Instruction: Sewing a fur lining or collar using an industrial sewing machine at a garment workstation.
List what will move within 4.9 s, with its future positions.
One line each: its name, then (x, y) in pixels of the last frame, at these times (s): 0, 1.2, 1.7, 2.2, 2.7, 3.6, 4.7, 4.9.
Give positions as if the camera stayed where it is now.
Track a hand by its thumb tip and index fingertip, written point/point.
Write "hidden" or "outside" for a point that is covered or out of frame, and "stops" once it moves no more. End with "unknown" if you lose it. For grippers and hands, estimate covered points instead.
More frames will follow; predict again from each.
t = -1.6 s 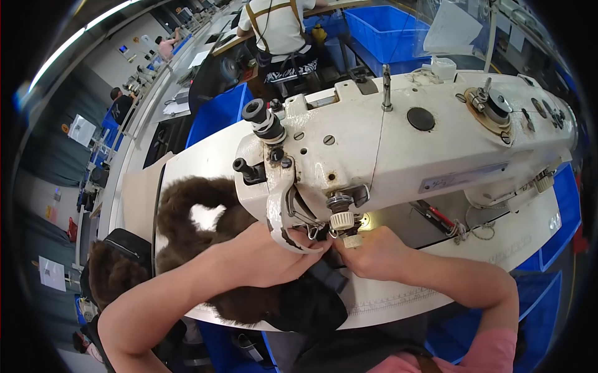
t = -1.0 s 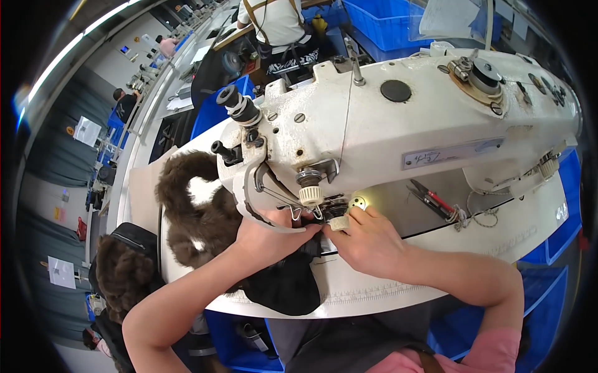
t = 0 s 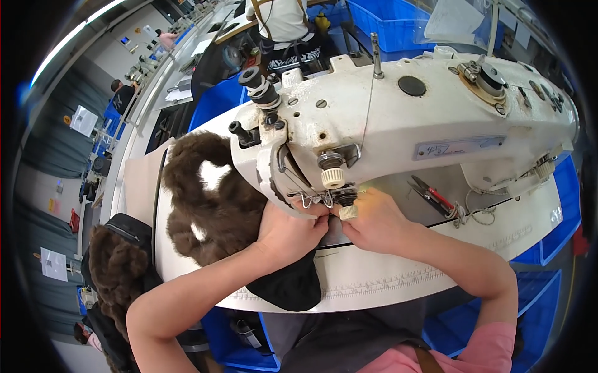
brown fur piece with black lining and zipper: (235, 214) (241, 224) (240, 228) (242, 229) (242, 236) (239, 239) (242, 247) (237, 253)
left hand: (322, 220)/(321, 218) (319, 233)/(317, 215) (318, 234)/(318, 212) (324, 229)/(320, 223) (329, 234)/(329, 216) (328, 235)/(325, 224) stops
right hand: (347, 224)/(342, 216) (358, 231)/(355, 228) (357, 231)/(357, 230) (359, 234)/(362, 233) (357, 229)/(358, 225) (361, 220)/(360, 217) (353, 222)/(354, 218) (353, 221)/(354, 216)

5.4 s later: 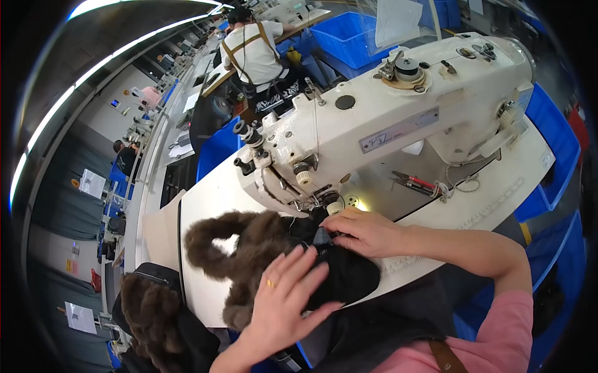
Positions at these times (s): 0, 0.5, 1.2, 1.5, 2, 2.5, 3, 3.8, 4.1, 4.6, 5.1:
brown fur piece with black lining and zipper: (266, 254) (276, 239) (272, 213) (261, 205) (270, 208) (267, 203) (271, 201) (272, 209) (273, 213) (262, 245) (248, 231)
left hand: (333, 301)/(327, 274) (324, 290)/(325, 291) (299, 258)/(296, 246) (279, 245)/(269, 242) (285, 245)/(283, 246) (288, 258)/(267, 252) (293, 252)/(288, 247) (263, 246)/(272, 247) (259, 255)/(272, 246) (322, 310)/(318, 298) (315, 267)/(314, 256)
right hand: (335, 246)/(328, 232) (340, 261)/(338, 245) (315, 304)/(302, 265) (324, 310)/(309, 281) (329, 228)/(324, 225) (333, 235)/(323, 236) (333, 226)/(322, 220) (351, 247)/(349, 238) (341, 255)/(346, 248) (348, 248)/(343, 235) (357, 253)/(355, 247)

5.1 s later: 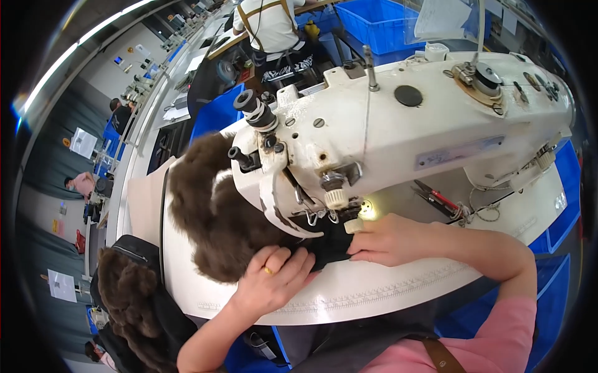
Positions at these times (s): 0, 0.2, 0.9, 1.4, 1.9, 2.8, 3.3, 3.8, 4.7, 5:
brown fur piece with black lining and zipper: (238, 219) (239, 215) (247, 211) (233, 212) (224, 204) (218, 188) (202, 206) (207, 210) (210, 209) (209, 205)
left hand: (309, 270)/(310, 258) (305, 272)/(310, 260) (309, 269)/(315, 257) (306, 274)/(305, 265) (327, 254)/(322, 233) (311, 241)/(311, 234) (309, 255)/(318, 247) (317, 245)/(306, 242) (316, 245)/(313, 239) (319, 246)/(322, 241)
right hand: (358, 261)/(356, 253) (356, 260)/(349, 251) (339, 244)/(334, 238) (360, 254)/(348, 246) (367, 242)/(353, 233) (358, 263)/(352, 257) (353, 283)/(334, 275) (351, 275)/(345, 264) (335, 279)/(320, 255) (337, 277)/(322, 260)

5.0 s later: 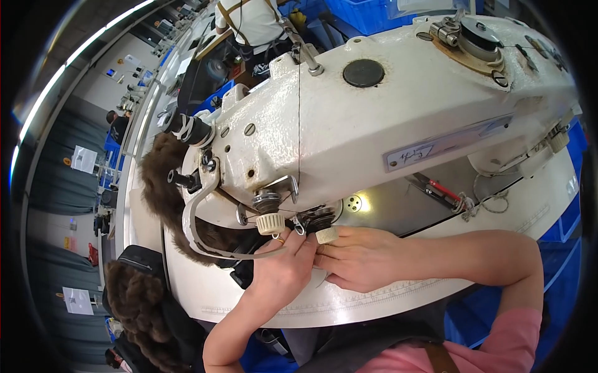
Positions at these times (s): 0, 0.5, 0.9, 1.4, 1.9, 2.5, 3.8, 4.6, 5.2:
brown fur piece with black lining and zipper: (196, 213) (216, 225) (231, 220) (214, 219) (206, 215) (214, 240) (209, 229) (209, 225) (205, 228)
left hand: (310, 246)/(313, 241) (334, 267)/(336, 247) (339, 267)/(342, 246) (334, 259)/(339, 238) (317, 264)/(314, 254) (309, 270)/(296, 271) (304, 246)/(301, 235) (315, 257)/(311, 254) (302, 251)/(298, 238)
right hand: (333, 277)/(316, 260) (357, 234)/(358, 229) (369, 235)/(370, 231) (363, 236)/(352, 224) (345, 242)/(352, 234) (339, 233)/(334, 229) (342, 247)/(334, 240) (351, 254)/(342, 251) (352, 246)/(327, 238)

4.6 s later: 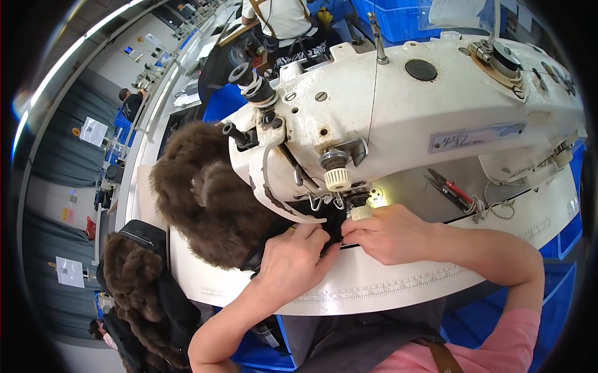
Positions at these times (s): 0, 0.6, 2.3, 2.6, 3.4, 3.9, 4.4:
brown fur piece with black lining and zipper: (224, 203) (220, 205) (218, 202) (219, 202) (220, 198) (219, 194) (217, 192)
left hand: (328, 246)/(325, 242) (316, 238)/(314, 224) (309, 230)/(313, 221) (322, 221)/(314, 218) (311, 231)/(313, 220) (310, 232)/(313, 224) (317, 231)/(310, 220)
right hand: (364, 245)/(355, 242) (364, 238)/(342, 228) (353, 240)/(335, 227) (351, 238)/(335, 228) (356, 240)/(339, 229) (352, 241)/(340, 234) (351, 243)/(339, 235)

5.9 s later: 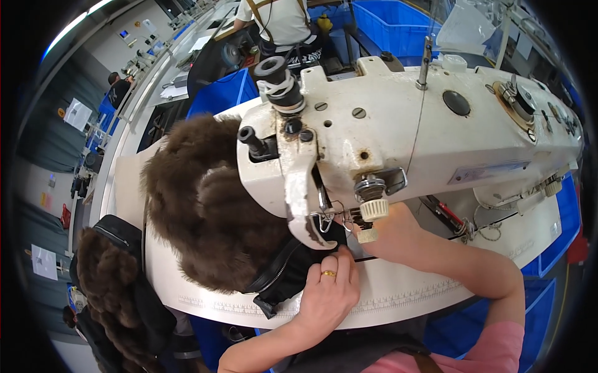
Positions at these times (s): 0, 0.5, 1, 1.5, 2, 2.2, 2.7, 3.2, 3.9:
brown fur piece with black lining and zipper: (232, 214) (228, 213) (217, 205) (225, 211) (216, 226) (224, 211) (218, 208) (233, 203) (256, 163)
left hand: (342, 275)/(342, 251) (340, 270)/(344, 247) (335, 257)/(339, 238) (300, 267)/(304, 242) (296, 277)/(304, 255) (298, 267)/(308, 254) (292, 270)/(303, 261) (284, 301)/(279, 296) (275, 221)/(274, 226)
right hand: (363, 236)/(366, 232) (368, 240)/(367, 238) (350, 245)/(356, 237) (333, 240)/(340, 233) (326, 248)/(323, 240) (334, 248)/(334, 238) (323, 252)/(329, 241) (323, 243)/(330, 235) (325, 240)/(335, 233)

